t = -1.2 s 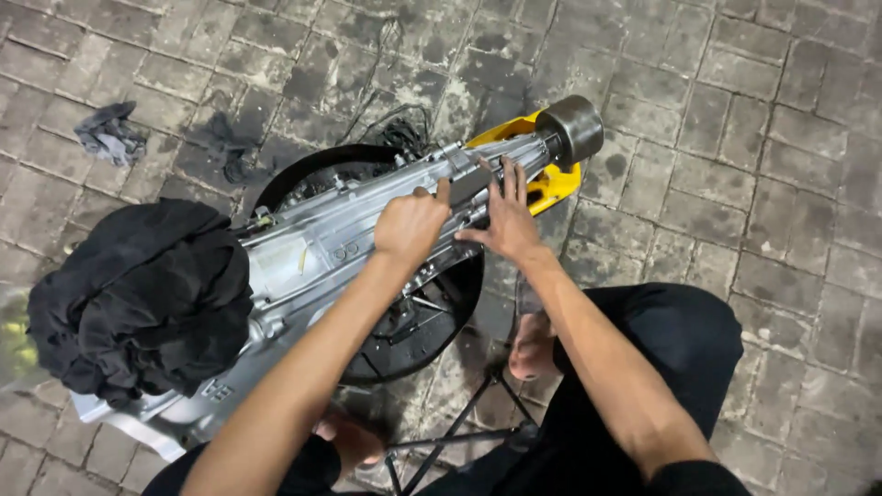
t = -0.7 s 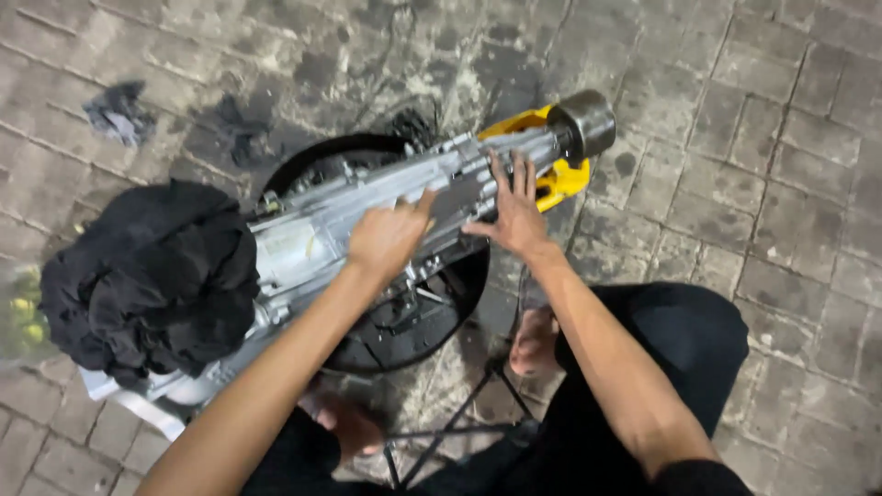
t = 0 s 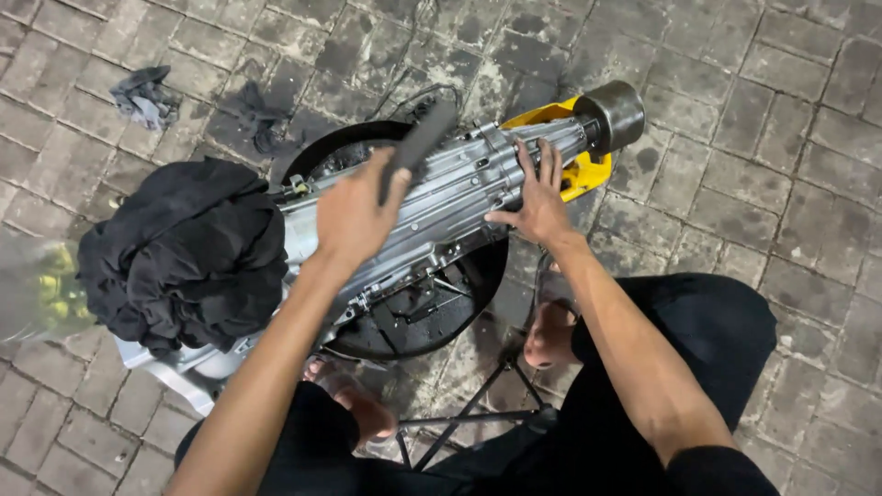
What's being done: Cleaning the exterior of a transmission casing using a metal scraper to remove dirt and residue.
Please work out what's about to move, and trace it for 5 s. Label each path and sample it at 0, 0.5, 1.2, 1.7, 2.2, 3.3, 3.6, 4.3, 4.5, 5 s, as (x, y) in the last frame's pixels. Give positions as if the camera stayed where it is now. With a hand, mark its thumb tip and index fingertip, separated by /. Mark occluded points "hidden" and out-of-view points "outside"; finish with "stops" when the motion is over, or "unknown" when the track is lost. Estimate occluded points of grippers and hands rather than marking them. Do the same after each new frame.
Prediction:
flat dark metal scraper: (418, 143) (473, 194) (483, 175) (470, 189) (481, 178) (499, 174) (506, 167) (462, 187) (503, 165) (513, 165)
left hand: (414, 181)/(401, 160) (464, 216)/(451, 202) (468, 202)/(461, 181) (463, 208)/(454, 187) (465, 203)/(458, 178) (480, 199)/(474, 171) (487, 193)/(481, 165) (454, 213)/(445, 185) (486, 192)/(478, 165) (485, 193)/(492, 165)

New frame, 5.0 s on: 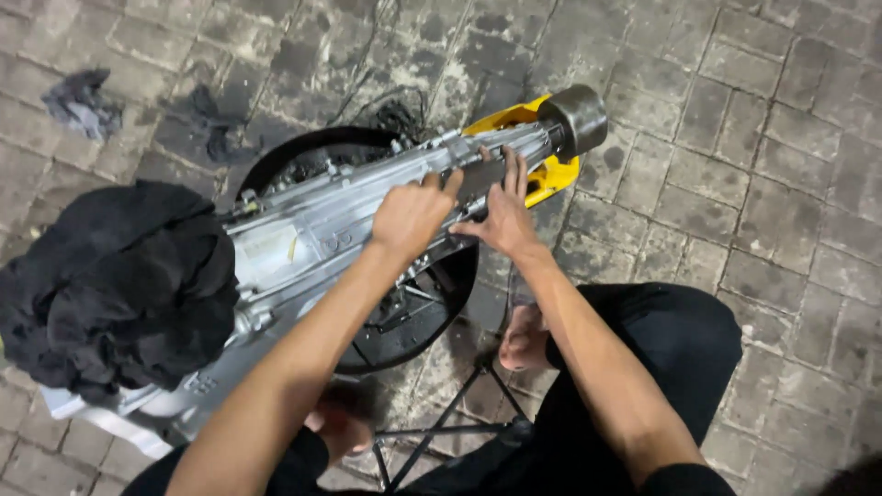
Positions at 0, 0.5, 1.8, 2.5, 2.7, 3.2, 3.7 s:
flat dark metal scraper: (474, 180) (464, 186) (466, 182) (400, 228) (383, 253) (433, 209) (493, 175)
left hand: (446, 210)/(452, 181) (439, 216)/(435, 190) (430, 199)/(439, 181) (402, 263)/(388, 235) (383, 303)/(367, 256) (407, 344)/(425, 302) (50, 347)/outside
right hand: (446, 238)/(484, 152) (445, 238)/(482, 152) (446, 238)/(483, 153) (444, 234)/(483, 152) (440, 239)/(473, 202) (450, 237)/(461, 218) (493, 184)/(535, 179)

